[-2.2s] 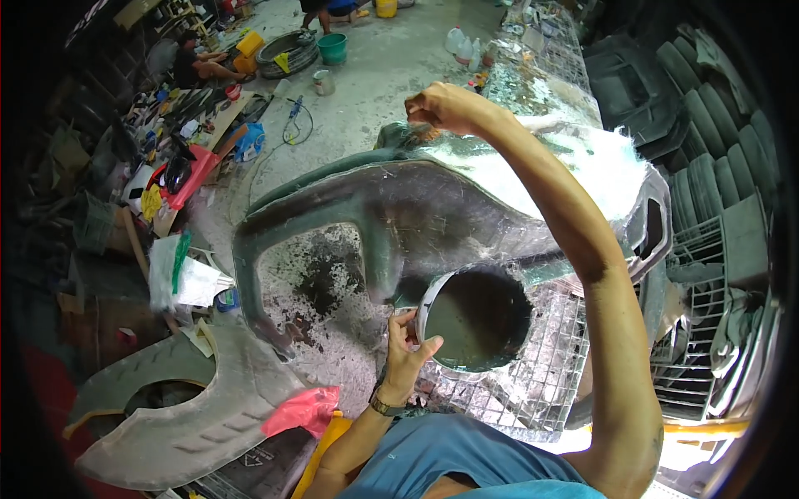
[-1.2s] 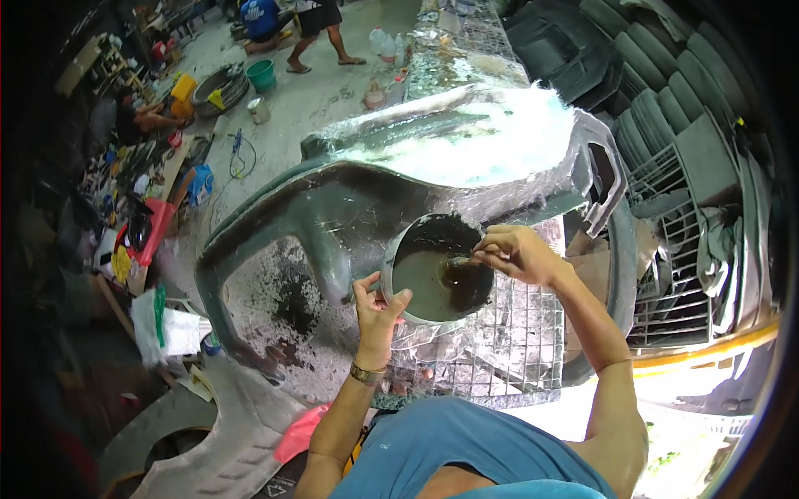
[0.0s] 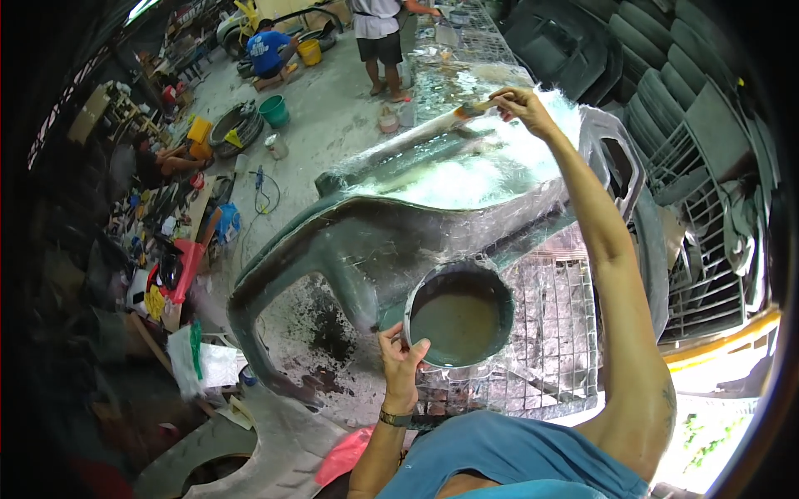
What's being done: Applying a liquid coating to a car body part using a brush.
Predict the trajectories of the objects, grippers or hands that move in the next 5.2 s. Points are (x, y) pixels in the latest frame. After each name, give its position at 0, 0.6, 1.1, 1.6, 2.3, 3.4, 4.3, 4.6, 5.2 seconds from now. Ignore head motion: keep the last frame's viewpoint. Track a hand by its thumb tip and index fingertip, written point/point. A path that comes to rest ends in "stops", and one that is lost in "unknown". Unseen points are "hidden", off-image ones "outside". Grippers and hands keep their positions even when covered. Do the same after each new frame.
paintbrush with orange bristles: (477, 109) (353, 162) (379, 171) (368, 169) (396, 136) (422, 145) (394, 137) (455, 129) (534, 289)
round resin container: (459, 314) (450, 322) (444, 321) (454, 323) (453, 322) (453, 324) (454, 327) (471, 324) (501, 304)
left hand: (422, 340)/(401, 325) (421, 347)/(399, 331) (415, 348)/(395, 330) (425, 349)/(403, 330) (422, 347)/(402, 327) (421, 350)/(401, 332) (421, 353)/(400, 336) (433, 345)/(415, 329) (467, 324)/(443, 308)
right hand: (495, 100)/(489, 97) (331, 160)/(335, 156) (404, 170)/(389, 169) (351, 152)/(364, 150) (408, 122)/(404, 123) (429, 132)/(428, 128) (398, 121)/(400, 122) (474, 109)/(472, 113) (546, 261)/(553, 270)

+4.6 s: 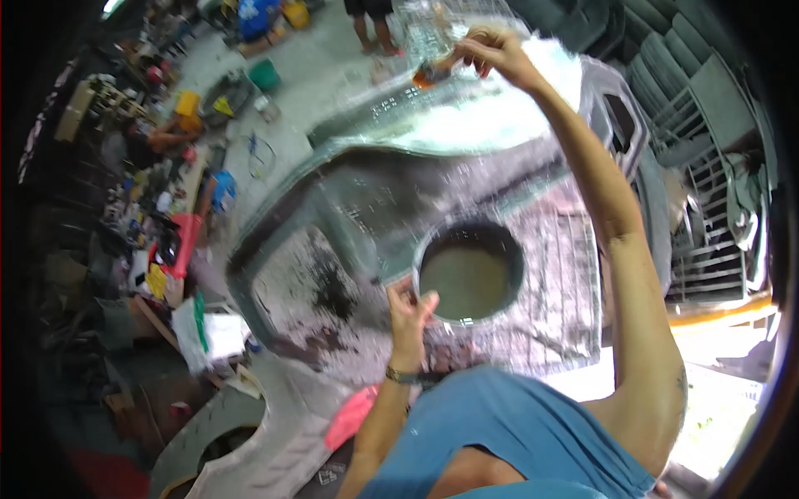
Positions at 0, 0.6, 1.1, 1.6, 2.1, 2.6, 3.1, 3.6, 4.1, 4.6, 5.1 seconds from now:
paintbrush with orange bristles: (441, 69) (534, 232) (446, 63) (470, 46) (401, 62) (371, 70) (320, 96) (405, 77) (443, 70) (320, 102) (454, 65)
round resin container: (469, 271) (499, 248) (482, 249) (476, 266) (469, 270) (467, 272) (464, 271) (470, 271) (477, 271) (463, 271) (468, 275)
left hand: (431, 294)/(411, 278) (465, 270)/(439, 255) (445, 276)/(420, 259) (441, 291)/(416, 275) (435, 297)/(412, 282) (435, 299)/(412, 283) (432, 300)/(409, 284) (437, 298)/(414, 282) (441, 296)/(420, 279) (430, 300)/(408, 284) (432, 301)/(411, 285)
right hand: (460, 48)/(458, 53) (545, 203)/(553, 213) (469, 48)/(466, 54) (474, 37)/(475, 36) (397, 56)/(403, 53) (373, 69)/(372, 65) (312, 96)/(311, 90) (423, 61)/(421, 62) (440, 64)/(440, 60) (323, 91)/(328, 91) (468, 50)/(467, 54)

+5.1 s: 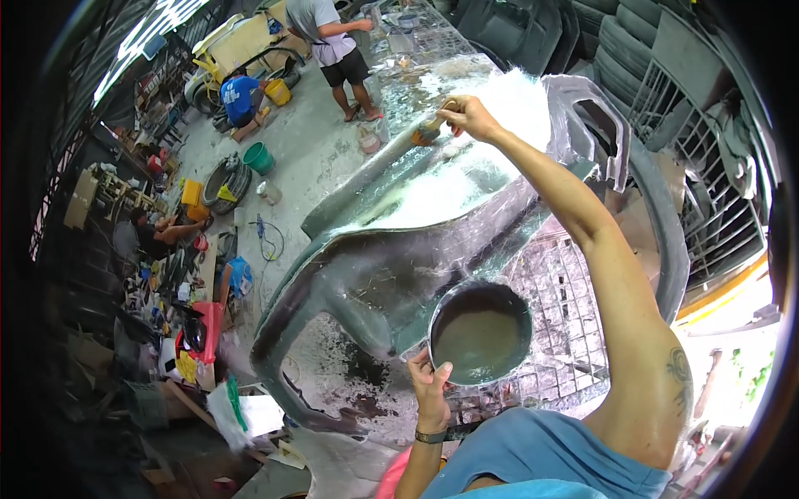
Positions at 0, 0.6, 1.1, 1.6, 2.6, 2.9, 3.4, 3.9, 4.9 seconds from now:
paintbrush with orange bristles: (429, 130) (469, 106) (441, 107) (532, 270) (461, 118) (446, 130) (453, 122) (459, 108) (469, 90)
round resin container: (481, 333) (489, 332) (485, 334) (505, 299) (518, 298) (512, 302) (506, 304) (510, 308) (505, 319)
left hand: (448, 364)/(429, 351) (457, 362)/(436, 348) (453, 366)/(434, 352) (474, 325)/(449, 313) (489, 323)/(465, 312) (486, 328)/(462, 318) (479, 331)/(456, 321) (480, 334)/(458, 323) (477, 346)/(454, 336)
right hand: (439, 111)/(439, 116) (476, 90)/(477, 94) (452, 93)/(451, 96) (551, 260)/(548, 253) (471, 113)/(473, 111) (463, 117)/(463, 115) (461, 93)/(467, 104) (469, 91)/(469, 93) (480, 83)/(479, 85)

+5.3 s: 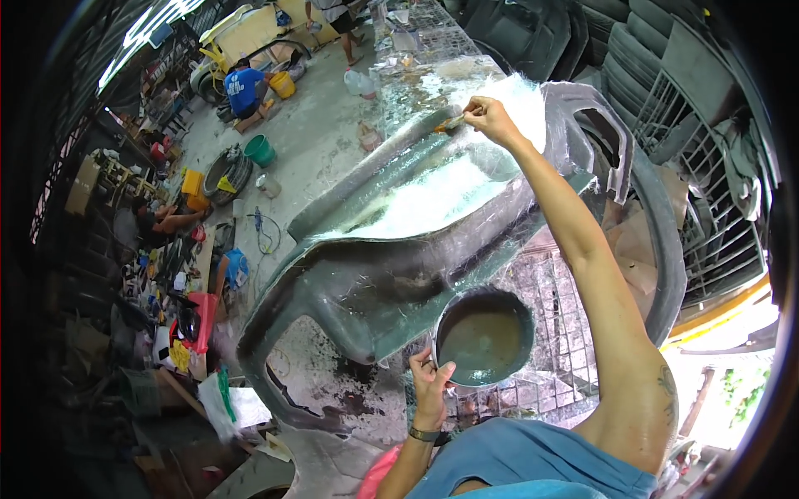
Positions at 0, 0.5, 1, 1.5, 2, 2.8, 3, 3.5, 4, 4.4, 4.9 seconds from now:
paintbrush with orange bristles: (454, 122) (404, 154) (440, 109) (341, 191) (430, 128) (361, 181) (394, 155) (462, 110) (361, 216) (385, 191) (476, 253)
round resin container: (483, 336) (481, 337) (478, 337) (482, 340) (480, 338) (485, 340) (483, 340) (483, 336) (482, 339) (477, 340) (468, 326)
left hand: (450, 363)/(431, 349) (449, 365)/(430, 352) (446, 365)/(426, 352) (453, 367)/(432, 353) (452, 364)/(430, 349) (458, 365)/(438, 351) (456, 366)/(435, 351) (454, 362)/(434, 348) (455, 365)/(435, 349) (449, 365)/(430, 350) (440, 355)/(416, 340)
right hand: (464, 116)/(468, 116) (412, 156)/(414, 150) (449, 97)/(447, 101) (351, 180)/(353, 176) (444, 114)/(442, 118) (355, 148)/(365, 155) (392, 122)/(402, 131) (462, 84)/(467, 97) (370, 207)/(369, 202) (398, 175)/(395, 174) (509, 216)/(504, 224)

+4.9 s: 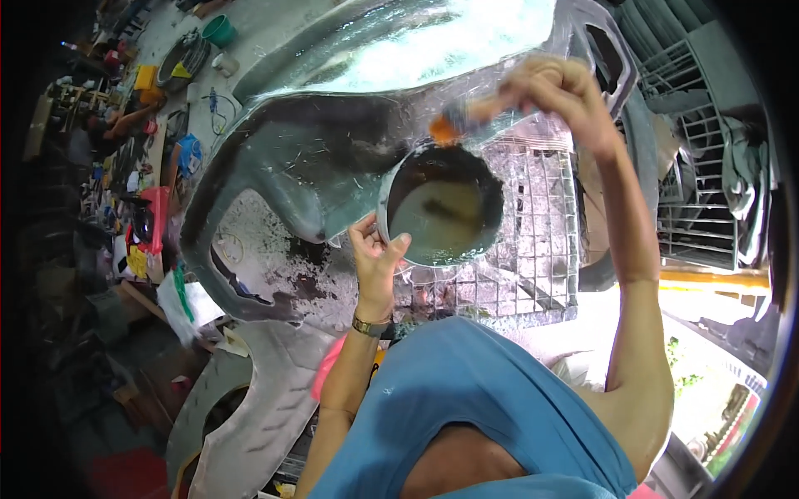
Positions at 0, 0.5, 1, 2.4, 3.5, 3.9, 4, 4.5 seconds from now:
paintbrush with orange bristles: (468, 116) (488, 144) (359, 49) (316, 78) (417, 48) (446, 92) (447, 148) (457, 44)
round resin container: (441, 206) (450, 188) (447, 205) (439, 223) (423, 185) (413, 190) (416, 185) (426, 174)
left hand: (406, 235)/(379, 215) (410, 221)/(384, 205) (404, 236)/(382, 218) (406, 254)/(380, 231) (382, 220)/(358, 205) (378, 222)/(356, 210) (381, 218)/(358, 206) (382, 207)/(363, 196)
right hand: (517, 82)/(508, 91) (518, 101)/(516, 120) (376, 43)/(369, 37) (325, 61)/(327, 66) (448, 29)/(436, 35) (494, 70)/(480, 75) (484, 129)/(478, 127) (493, 17)/(484, 33)

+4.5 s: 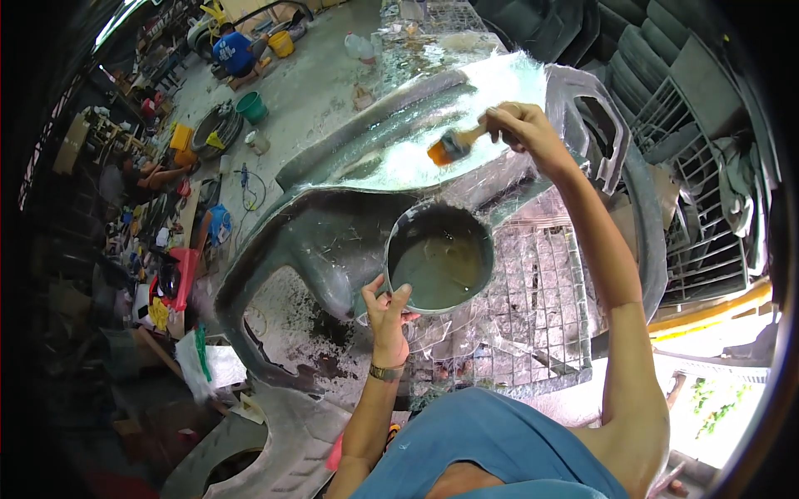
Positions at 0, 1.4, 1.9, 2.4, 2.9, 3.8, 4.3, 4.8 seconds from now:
paintbrush with orange bristles: (459, 142) (452, 158) (475, 249) (438, 152) (402, 156) (411, 170) (464, 227) (449, 156)
left hand: (402, 286)/(385, 277) (417, 286)/(397, 276) (420, 282)/(400, 272) (412, 289)/(393, 280) (404, 295)/(384, 285) (409, 293)/(390, 283) (414, 287)/(394, 278) (410, 283)/(393, 274)
right hand: (486, 115)/(481, 129) (462, 155)/(462, 152) (491, 242)/(491, 236) (447, 128)/(448, 136) (408, 127)/(420, 141) (425, 167)/(421, 163) (490, 206)/(486, 205) (476, 127)/(474, 141)

